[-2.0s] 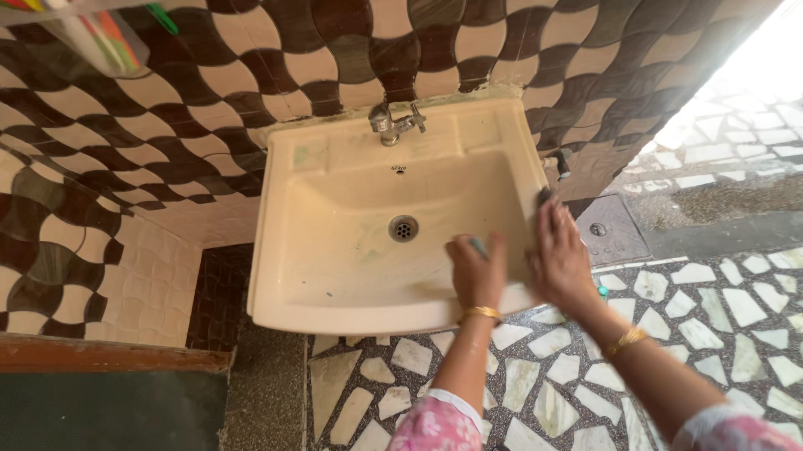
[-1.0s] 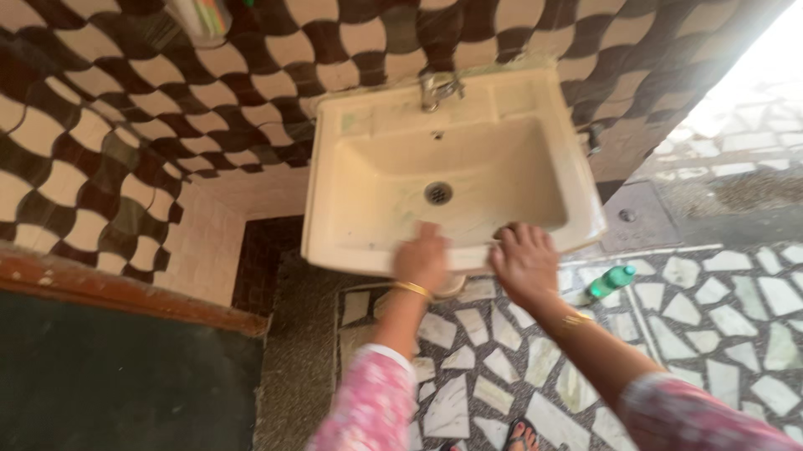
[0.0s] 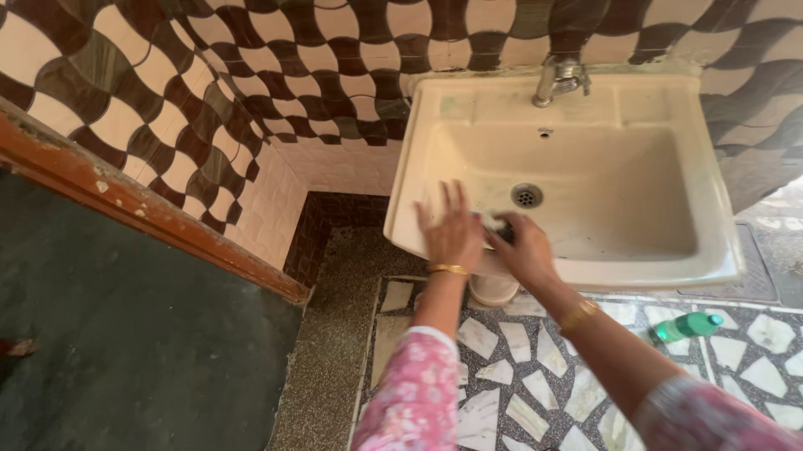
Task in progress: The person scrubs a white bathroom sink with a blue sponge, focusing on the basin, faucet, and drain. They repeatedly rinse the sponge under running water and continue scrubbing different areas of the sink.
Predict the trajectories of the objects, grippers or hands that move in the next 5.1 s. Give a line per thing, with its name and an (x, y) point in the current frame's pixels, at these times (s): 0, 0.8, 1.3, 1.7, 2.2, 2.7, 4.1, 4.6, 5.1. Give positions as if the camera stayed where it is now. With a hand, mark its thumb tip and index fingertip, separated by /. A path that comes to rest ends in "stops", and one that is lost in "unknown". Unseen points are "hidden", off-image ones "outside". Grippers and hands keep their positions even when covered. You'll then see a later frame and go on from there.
blue rectangular cleaning bar: hidden hidden (417, 133) (390, 213) (565, 240) hidden (499, 207) stops
dark scouring pad: (504, 231) (423, 110) (412, 121) (390, 198) (562, 210) (471, 203) (509, 110) (497, 91) (485, 87)
left hand: (479, 213)/(458, 180) (433, 113)/(414, 99) (424, 131)/(415, 117) (405, 219)/(398, 205) (441, 200)/(413, 155) (437, 176)/(421, 129) (456, 147)/(420, 85) (455, 141)/(414, 84) (454, 140)/(415, 84)
right hand: (489, 236)/(498, 218) (427, 103)/(413, 98) (422, 131)/(407, 123) (396, 200)/(377, 197) (548, 221)/(556, 203) (473, 210)/(474, 200) (514, 133)/(523, 97) (500, 98)/(502, 79) (476, 84)/(472, 83)

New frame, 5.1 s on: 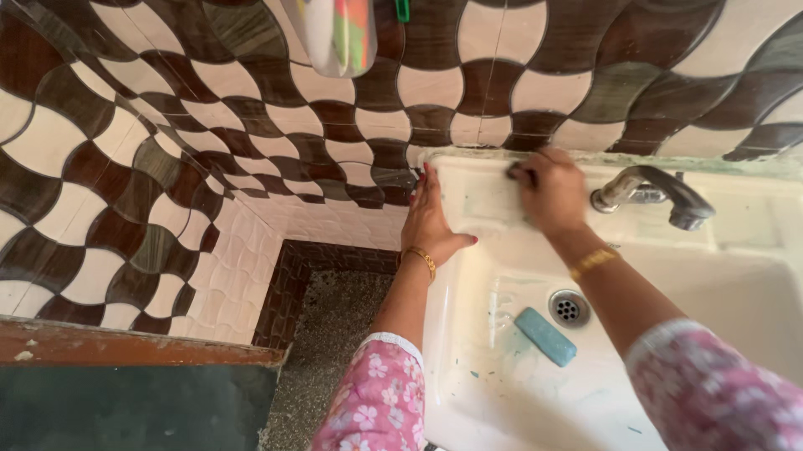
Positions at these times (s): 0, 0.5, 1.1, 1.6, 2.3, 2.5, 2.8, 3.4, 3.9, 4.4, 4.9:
dark scouring pad: (519, 173) (480, 167) (448, 172) (431, 177) (406, 185) (399, 289) (477, 185) (525, 215) (601, 226) (688, 239) (786, 253)
left hand: (477, 239)/(423, 162) (473, 237)/(416, 162) (473, 243)/(416, 161) (464, 246)/(406, 172) (446, 339)/(360, 289) (428, 320)/(366, 286) (456, 320)/(414, 256) (482, 277)/(456, 193) (485, 275)/(451, 183) (489, 264)/(452, 173) (479, 261)/(446, 169)
right hand: (508, 168)/(503, 166) (496, 178)/(487, 175) (470, 180)/(460, 173) (440, 188)/(440, 150) (412, 208)/(405, 196) (400, 306)/(393, 282) (463, 207)/(461, 176) (526, 250)/(519, 212) (618, 235)/(615, 217) (672, 217)/(676, 181) (747, 281)/(753, 233)

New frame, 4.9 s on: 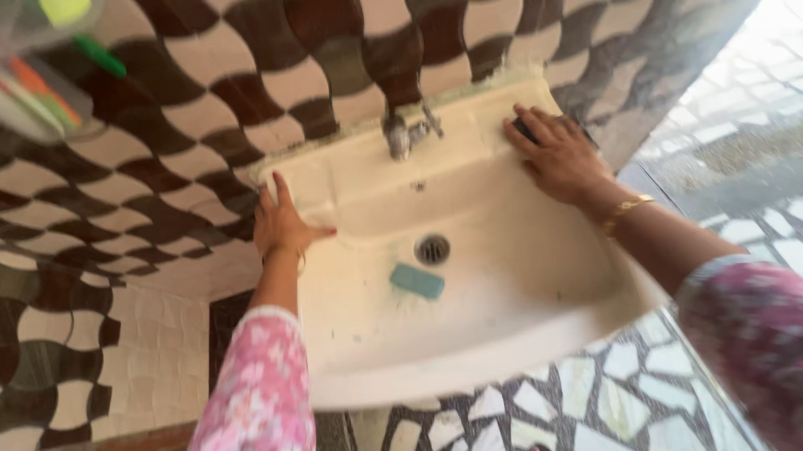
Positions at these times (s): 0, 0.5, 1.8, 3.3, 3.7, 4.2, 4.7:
dark scouring pad: (526, 129) (530, 338) (458, 339) (577, 95) (582, 102) (580, 88) (555, 93)
left hand: (336, 234)/(272, 171) (331, 339)/(340, 324) (417, 348)/(410, 346) (547, 118)/(531, 94) (550, 116)/(536, 91) (551, 117)/(537, 92) (538, 122)/(515, 101)
right hand: (513, 161)/(504, 124) (530, 354)/(542, 336) (454, 369)/(452, 348) (568, 93)/(568, 86) (583, 100)/(584, 102) (581, 96)/(581, 92) (560, 107)/(558, 78)

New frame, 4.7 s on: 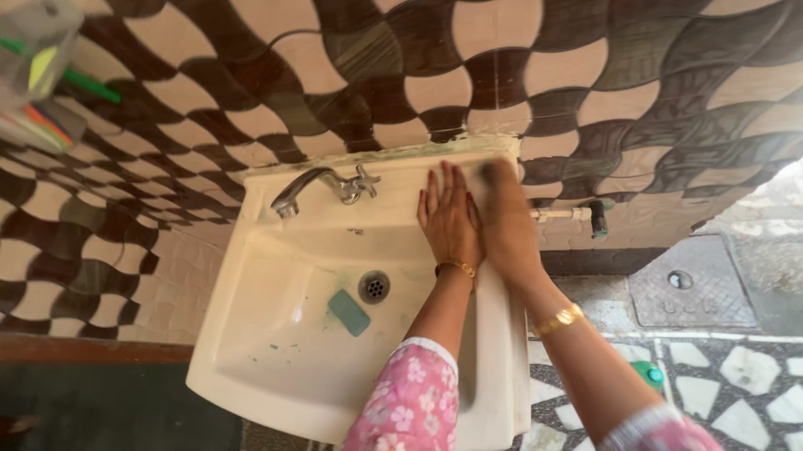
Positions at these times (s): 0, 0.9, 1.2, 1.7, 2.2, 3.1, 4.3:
dark scouring pad: (488, 174) (452, 424) (305, 429) (347, 405) (332, 330) (307, 208) (323, 162)
left hand: (468, 198)/(453, 169) (492, 424)/(484, 400) (328, 440)/(330, 426) (209, 373)/(229, 330) (248, 270)/(237, 225) (278, 243)/(254, 191) (333, 162)/(317, 155)
right hand: (490, 191)/(497, 159) (464, 445)/(450, 414) outside/(303, 439) (348, 408)/(351, 394) (331, 192)/(335, 150) (318, 220)/(299, 200) (281, 160)/(299, 158)

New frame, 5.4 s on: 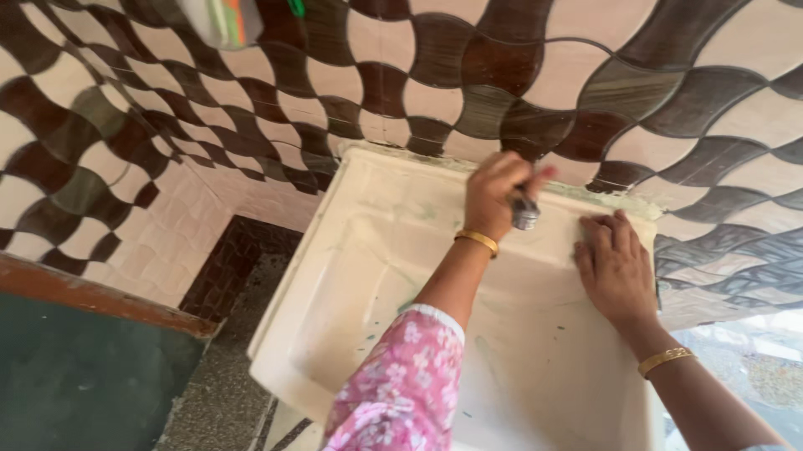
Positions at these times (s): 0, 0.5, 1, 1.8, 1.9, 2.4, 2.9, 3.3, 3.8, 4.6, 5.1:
dark scouring pad: (517, 193) (492, 194) (555, 251) (529, 249) (515, 234) (483, 180) (474, 202) (499, 216) (518, 202) (510, 197) (506, 195)
left hand: (545, 173)/(513, 187) (501, 210)/(491, 192) (495, 223)/(497, 198) (497, 178)/(514, 194) (491, 178)/(524, 174) (453, 175)/(489, 168) (453, 192)/(489, 183) (466, 186)/(495, 190) (498, 210)/(493, 209) (505, 212)/(500, 213) (510, 217)/(500, 205)
right hand: (576, 251)/(584, 225) (573, 249)/(582, 226) (562, 246)/(547, 226) (541, 231)/(512, 227) (528, 226)/(513, 201) (498, 183)/(469, 178) (488, 191)/(459, 193) (517, 213)/(495, 195) (542, 172)/(523, 198) (509, 217)/(507, 200) (504, 218)/(518, 224)

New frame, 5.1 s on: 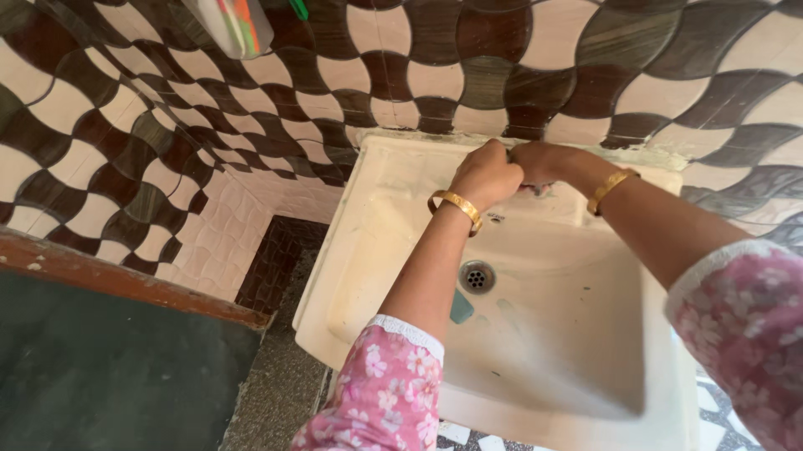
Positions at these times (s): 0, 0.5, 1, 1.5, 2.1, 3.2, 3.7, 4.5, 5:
dark scouring pad: (514, 155) (564, 185) (542, 200) (518, 216) (523, 191) (645, 257) (593, 313) (514, 397) (503, 160)
left hand: (513, 174)/(504, 165) (511, 177)/(503, 166) (515, 165)/(508, 164) (505, 184)/(500, 182) (490, 151)/(498, 154) (370, 217)/(394, 178) (355, 349)/(349, 348) (465, 367)/(456, 370) (442, 328)/(423, 324)
right hand: (515, 178)/(529, 183) (565, 167)/(555, 188) (518, 208)/(510, 198) (523, 217)/(525, 210) (461, 223)/(512, 184) (635, 293)/(639, 254) (517, 415)/(518, 406) (532, 401)/(524, 382) (516, 177)/(491, 151)

